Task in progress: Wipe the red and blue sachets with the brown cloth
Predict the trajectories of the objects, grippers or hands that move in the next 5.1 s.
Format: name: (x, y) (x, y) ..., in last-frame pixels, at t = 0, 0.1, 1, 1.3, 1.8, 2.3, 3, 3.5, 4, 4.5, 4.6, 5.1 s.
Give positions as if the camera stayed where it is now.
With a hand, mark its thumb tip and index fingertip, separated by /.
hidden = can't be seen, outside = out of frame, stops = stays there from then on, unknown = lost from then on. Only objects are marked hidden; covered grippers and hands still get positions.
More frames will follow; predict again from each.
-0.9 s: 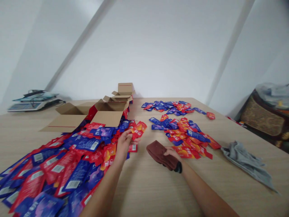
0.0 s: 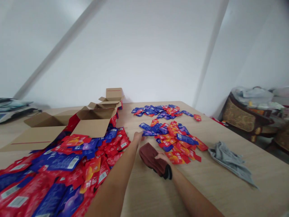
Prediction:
brown cloth: (153, 159) (156, 156) (157, 158) (152, 160) (148, 171) (164, 151) (158, 156) (139, 175) (156, 160) (169, 148) (170, 147) (166, 147)
blue sachet: (149, 133) (149, 133) (142, 163) (141, 164) (149, 159) (148, 168) (141, 167) (146, 163) (133, 161) (106, 175) stops
left hand: (145, 130)/(144, 131) (146, 132)/(146, 133) (142, 166)/(142, 167) (142, 167)/(144, 163) (143, 166)/(143, 159) (138, 164)/(139, 161) (134, 165)/(133, 159) (132, 159)/(136, 159) (134, 161)/(134, 157) (125, 147)/(126, 146) (133, 147)/(133, 146) (152, 130)/(151, 131)
right hand: (154, 156)/(149, 155) (156, 151)/(152, 152) (157, 157)/(153, 149) (151, 163)/(146, 153) (149, 168)/(144, 169) (165, 146)/(160, 144) (157, 158)/(154, 147) (139, 177)/(129, 168) (158, 157)/(153, 156) unknown

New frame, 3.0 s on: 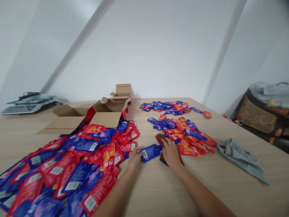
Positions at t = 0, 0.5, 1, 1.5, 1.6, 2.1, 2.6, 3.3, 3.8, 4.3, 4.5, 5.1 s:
brown cloth: (165, 146) (148, 160) (164, 149) (176, 140) (177, 139) (173, 139) (156, 149) (162, 146) (158, 149) (156, 150) (155, 151) (163, 146)
blue sachet: (151, 153) (156, 150) (145, 146) (125, 153) stops
blue sachet: (158, 128) (158, 128) (158, 128) (158, 128) (158, 128) (160, 126) (149, 147) (152, 148) (148, 148) (150, 151) (159, 145) (132, 129)
left hand: (143, 152)/(142, 147) (142, 147)/(145, 147) (143, 148)/(143, 145) (135, 136)/(136, 136) (142, 137)/(142, 136) (159, 124)/(158, 124) (147, 145)/(149, 150) (148, 149)/(149, 150) (147, 145)/(149, 145) (149, 149)/(148, 145) (150, 150)/(148, 148) (126, 129)/(125, 127)
right hand: (165, 148)/(161, 138) (148, 162)/(140, 154) (166, 146)/(161, 146) unknown

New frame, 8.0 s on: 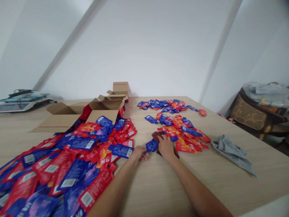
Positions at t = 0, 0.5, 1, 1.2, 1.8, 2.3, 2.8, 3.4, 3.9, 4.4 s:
brown cloth: (160, 142) (152, 151) (171, 136) (152, 150) (161, 142) stops
blue sachet: (152, 145) (158, 141) (155, 141) (158, 139) (152, 146) (127, 132) (135, 124) (148, 123) (88, 123) (88, 123)
left hand: (149, 149)/(148, 152) (148, 150)/(149, 151) (148, 146)/(148, 145) (149, 149)/(149, 147) (148, 150)/(147, 147) (127, 132)/(126, 132) (131, 127)/(125, 119) (144, 128)/(145, 128) (130, 117)/(133, 119) (157, 123)/(156, 120)
right hand: (162, 143)/(159, 135) (154, 152)/(148, 153) (173, 137)/(170, 129) (155, 150)/(148, 143) (161, 143)/(159, 137) (163, 142)/(160, 136) (163, 142)/(159, 136) (163, 143)/(159, 136) (162, 142)/(159, 136) (164, 140)/(160, 133)

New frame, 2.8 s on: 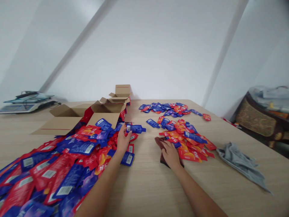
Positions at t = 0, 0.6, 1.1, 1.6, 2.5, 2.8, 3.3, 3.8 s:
brown cloth: (163, 149) (164, 149) (163, 148) (164, 148) (149, 158) (162, 148) (169, 143) (150, 159)
blue sachet: (135, 128) (149, 128) (87, 127) stops
blue sachet: (153, 124) (153, 124) (153, 124) (151, 121) (165, 154) (154, 156) (151, 148) (161, 152)
left hand: (131, 131)/(126, 123) (146, 132)/(146, 132) (131, 120)/(134, 122) (158, 127)/(157, 124) (149, 152)/(148, 150) (149, 151)/(147, 154) (143, 152)/(145, 153) (149, 158)/(147, 150)
right hand: (165, 148)/(161, 141) (165, 148)/(161, 141) (164, 148)/(160, 141) (166, 146)/(162, 138) (149, 159)/(145, 149) (161, 149)/(158, 143) (171, 143)/(170, 137) (153, 159)/(145, 149)

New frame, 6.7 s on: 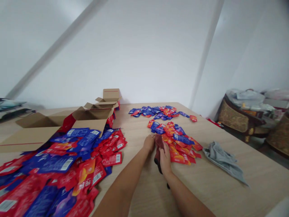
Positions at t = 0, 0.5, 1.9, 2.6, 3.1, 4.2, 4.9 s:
brown cloth: (159, 149) (139, 168) (153, 157) (153, 157) (162, 147) (154, 155) (145, 159)
red sachet: hidden (148, 155) (141, 160) (60, 142) stops
red sachet: hidden hidden hidden hidden hidden (143, 160) (138, 162)
left hand: (156, 141)/(158, 139) (140, 158)/(142, 161) (137, 158)/(134, 154) (120, 143)/(118, 142) unknown
right hand: (162, 149)/(161, 142) (141, 165)/(137, 153) (153, 156)/(151, 150) (153, 155)/(151, 149) (165, 146)/(165, 140) (156, 154)/(153, 148) (149, 158)/(144, 153)

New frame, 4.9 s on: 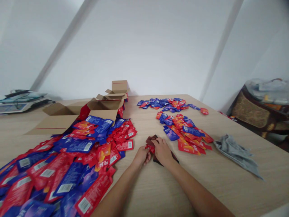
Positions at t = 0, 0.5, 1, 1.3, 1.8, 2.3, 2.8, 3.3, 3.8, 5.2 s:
brown cloth: (155, 146) (162, 144) (171, 139) (172, 138) (161, 146) (159, 148) (165, 142) (168, 140) (157, 146) (166, 140)
red sachet: (148, 149) (107, 117) (92, 125) stops
blue sachet: (172, 135) (172, 135) (166, 129) (163, 129) (166, 135) (166, 140) (157, 146) (159, 142) (156, 142) (85, 120)
left hand: (151, 147)/(151, 154) (122, 128)/(125, 132) (164, 129)/(166, 127) (168, 136)/(168, 131) (157, 144)/(156, 143) (156, 149)/(158, 149) (152, 151)/(152, 144) (154, 149)/(155, 146) (154, 147)/(152, 150) unknown
right hand: (158, 146)/(153, 141) (164, 143)/(161, 138) (173, 136)/(173, 130) (174, 135)/(174, 130) (162, 141)/(159, 137) (158, 145)/(155, 141) (166, 140)/(165, 137) (170, 136)/(169, 131) (156, 146)/(152, 141) (168, 134)/(167, 130)

